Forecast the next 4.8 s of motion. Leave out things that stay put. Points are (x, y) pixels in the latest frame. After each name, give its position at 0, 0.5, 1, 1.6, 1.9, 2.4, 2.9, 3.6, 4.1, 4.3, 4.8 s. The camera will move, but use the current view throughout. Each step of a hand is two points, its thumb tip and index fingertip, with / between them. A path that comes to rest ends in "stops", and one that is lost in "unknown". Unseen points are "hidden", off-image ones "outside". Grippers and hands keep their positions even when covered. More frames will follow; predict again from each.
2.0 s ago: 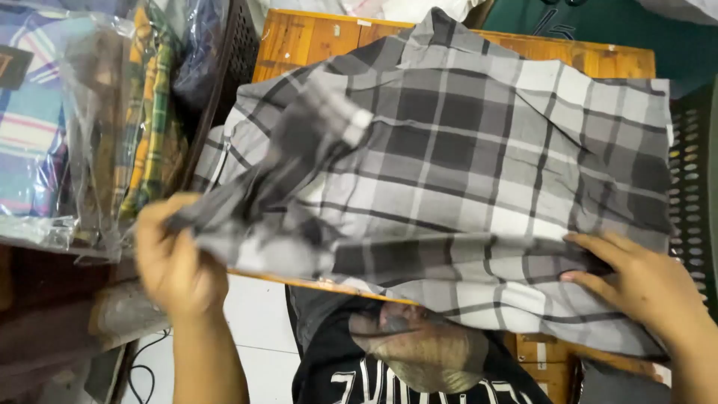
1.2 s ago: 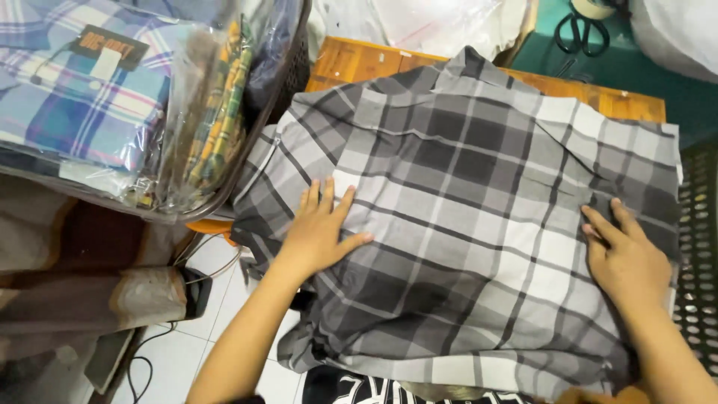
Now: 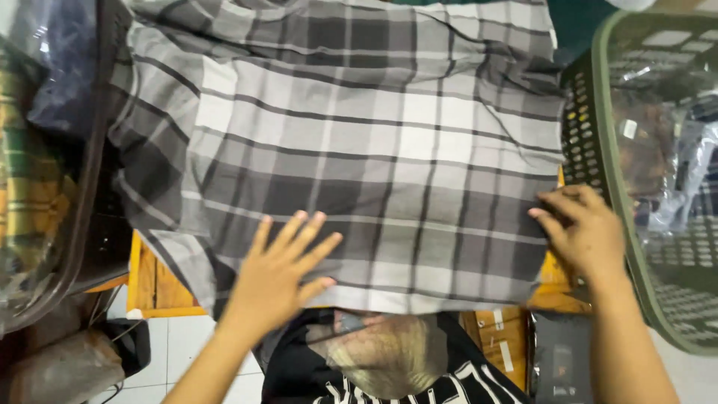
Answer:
grey and white plaid shirt: (353, 146) (319, 157) (305, 182) (288, 171) (295, 178) (300, 176) (292, 181) (290, 185) (306, 169) (306, 169) (295, 176)
small black thread snips: hidden hidden hidden (386, 232) (393, 225) (414, 164) (456, 107) (452, 99) (449, 100) (448, 101) (441, 107)
left hand: (335, 284)/(339, 236) (191, 230)/(189, 212) (363, 334)/(346, 337) (299, 300)/(301, 308) (317, 321)/(297, 300) (286, 367)/(276, 310) (290, 368)/(271, 315) (277, 362)/(245, 323) (283, 366)/(242, 320) (283, 357)/(251, 315) (217, 352)/(196, 335)
right hand: (533, 212)/(541, 195) (431, 312)/(401, 310) (402, 319)/(389, 282) (366, 245)/(361, 251) (362, 240)/(370, 244) (385, 169)/(388, 192) (437, 97)/(429, 97) (432, 85)/(451, 111) (429, 88)/(442, 114) (428, 88)/(439, 115) (419, 98)/(427, 120)

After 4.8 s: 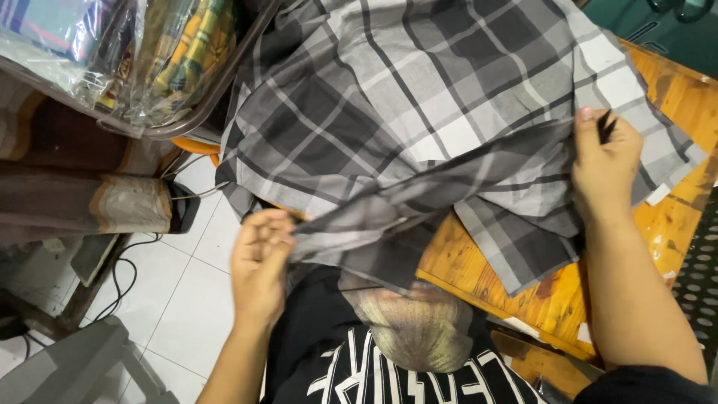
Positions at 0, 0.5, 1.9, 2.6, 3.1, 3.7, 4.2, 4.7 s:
grey and white plaid shirt: (432, 123) (425, 117) (414, 115) (422, 115) stops
small black thread snips: (606, 128) (539, 170) (584, 171) (607, 146) (612, 153) (616, 167) (559, 216) (532, 217)
left hand: (290, 239)/(282, 216) (287, 210)/(283, 193) (225, 180)/(223, 182) (187, 179)/(187, 184) (157, 185)/(155, 188) (185, 184)/(175, 177) (501, 252)/(484, 230) (474, 228)/(478, 235)
right hand: (587, 108)/(581, 135) (501, 163)/(504, 169) (546, 173)/(543, 169) (558, 165)/(560, 146) (561, 168)/(562, 154) (570, 176)/(567, 153) (497, 220)/(517, 209) (482, 223)/(499, 216)

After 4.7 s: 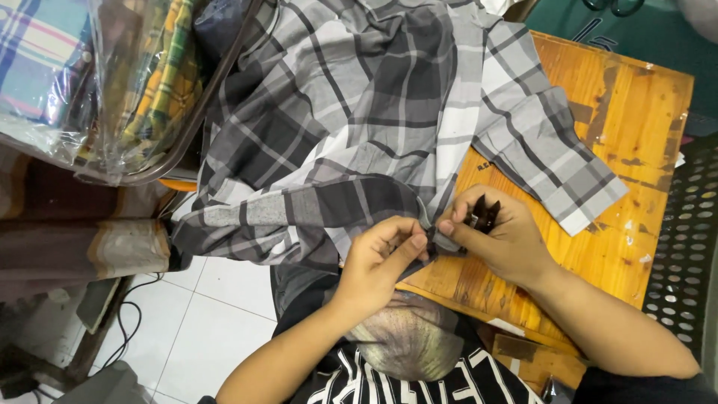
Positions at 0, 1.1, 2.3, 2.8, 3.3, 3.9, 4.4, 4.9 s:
small black thread snips: (481, 217) (473, 206) (476, 255) (470, 256) (466, 250) (463, 250) (461, 253) (470, 244)
left hand: (425, 234)/(431, 240) (449, 269)/(446, 264) (427, 260)/(422, 257) (427, 262)/(424, 256) (428, 266)/(425, 259) stops
right hand: (438, 228)/(451, 220) (442, 193)/(443, 191) (435, 256)/(428, 250) (433, 253)/(429, 252) (435, 247)/(429, 252) (431, 251)/(429, 254) (433, 247)/(431, 255) (433, 247)/(429, 247)

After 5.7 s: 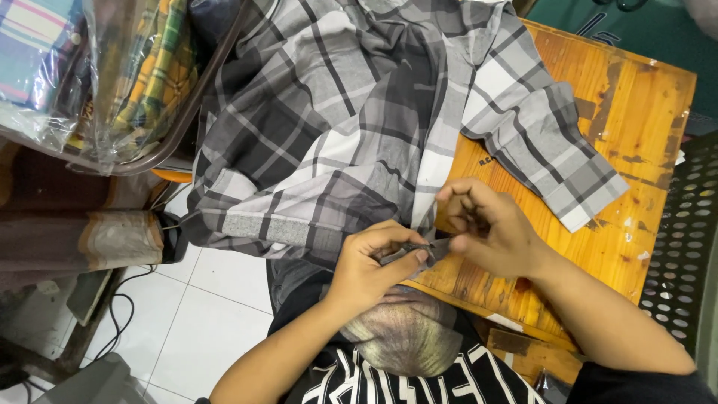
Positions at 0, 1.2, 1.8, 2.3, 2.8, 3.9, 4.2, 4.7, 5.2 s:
small black thread snips: (477, 222) (444, 227) (432, 237) (427, 236) (426, 237) (431, 237) stops
left hand: (427, 257)/(425, 246) (416, 242)/(407, 223) (424, 249)/(414, 236) (423, 249)/(415, 236) (423, 249)/(416, 236) (425, 250)/(415, 233) stops
right hand: (445, 245)/(439, 198) (462, 211)/(427, 226) (440, 216)/(446, 243) (437, 215)/(448, 247) (434, 212)/(449, 247) (439, 208)/(458, 246) (440, 212)/(455, 246) (433, 213)/(453, 247) (441, 212)/(458, 243)

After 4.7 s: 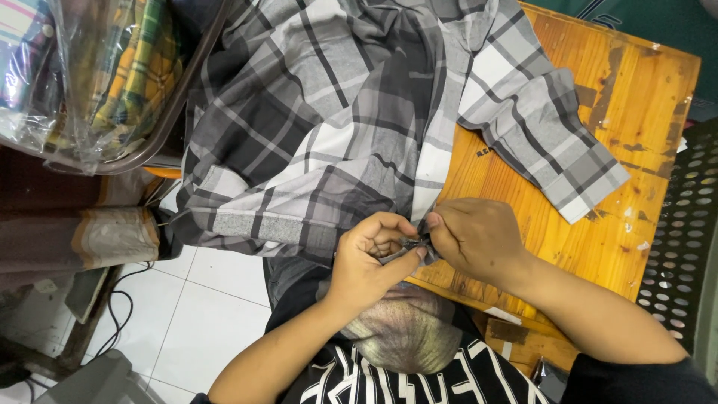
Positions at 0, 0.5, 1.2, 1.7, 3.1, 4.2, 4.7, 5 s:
small black thread snips: (424, 230) (427, 230) (423, 232) (426, 232) (423, 232) (459, 257) stops
left hand: (419, 253)/(413, 233) (420, 252)/(414, 233) (417, 254)/(413, 234) (419, 255)/(414, 236) (416, 258)/(415, 235) (411, 244)/(404, 219) (407, 244)/(398, 228) (412, 246)/(397, 227)
right hand: (429, 209)/(450, 243) (438, 208)/(456, 239) (431, 218)/(452, 239) (437, 218)/(455, 239) (434, 223)/(451, 236) (414, 261)/(417, 251) (416, 248)/(407, 249) (415, 250)/(411, 240)

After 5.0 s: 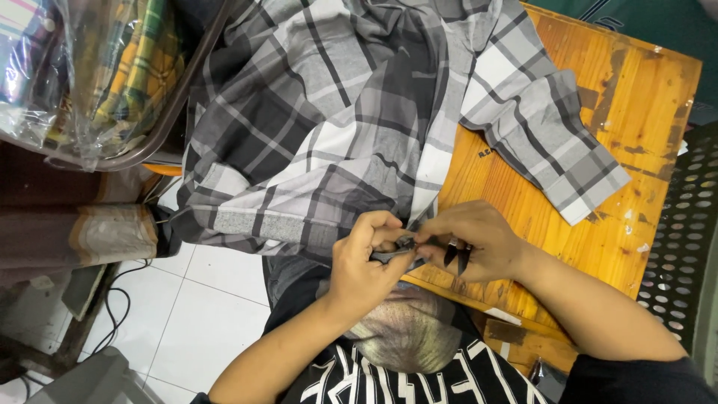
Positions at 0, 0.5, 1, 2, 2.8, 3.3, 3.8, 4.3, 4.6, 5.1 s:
small black thread snips: (457, 254) (451, 246) (460, 225) (435, 233) stops
left hand: (414, 245)/(399, 227) (423, 244)/(417, 234) (419, 241)/(416, 231) (424, 244)/(421, 235) stops
right hand: (417, 249)/(413, 240) (426, 230)/(418, 222) (429, 218)/(423, 221) (439, 198)/(468, 235) (436, 198)/(468, 237) (437, 198)/(467, 237) (434, 198)/(466, 237) (433, 200)/(465, 239) (432, 200)/(464, 237) (433, 199)/(457, 237)

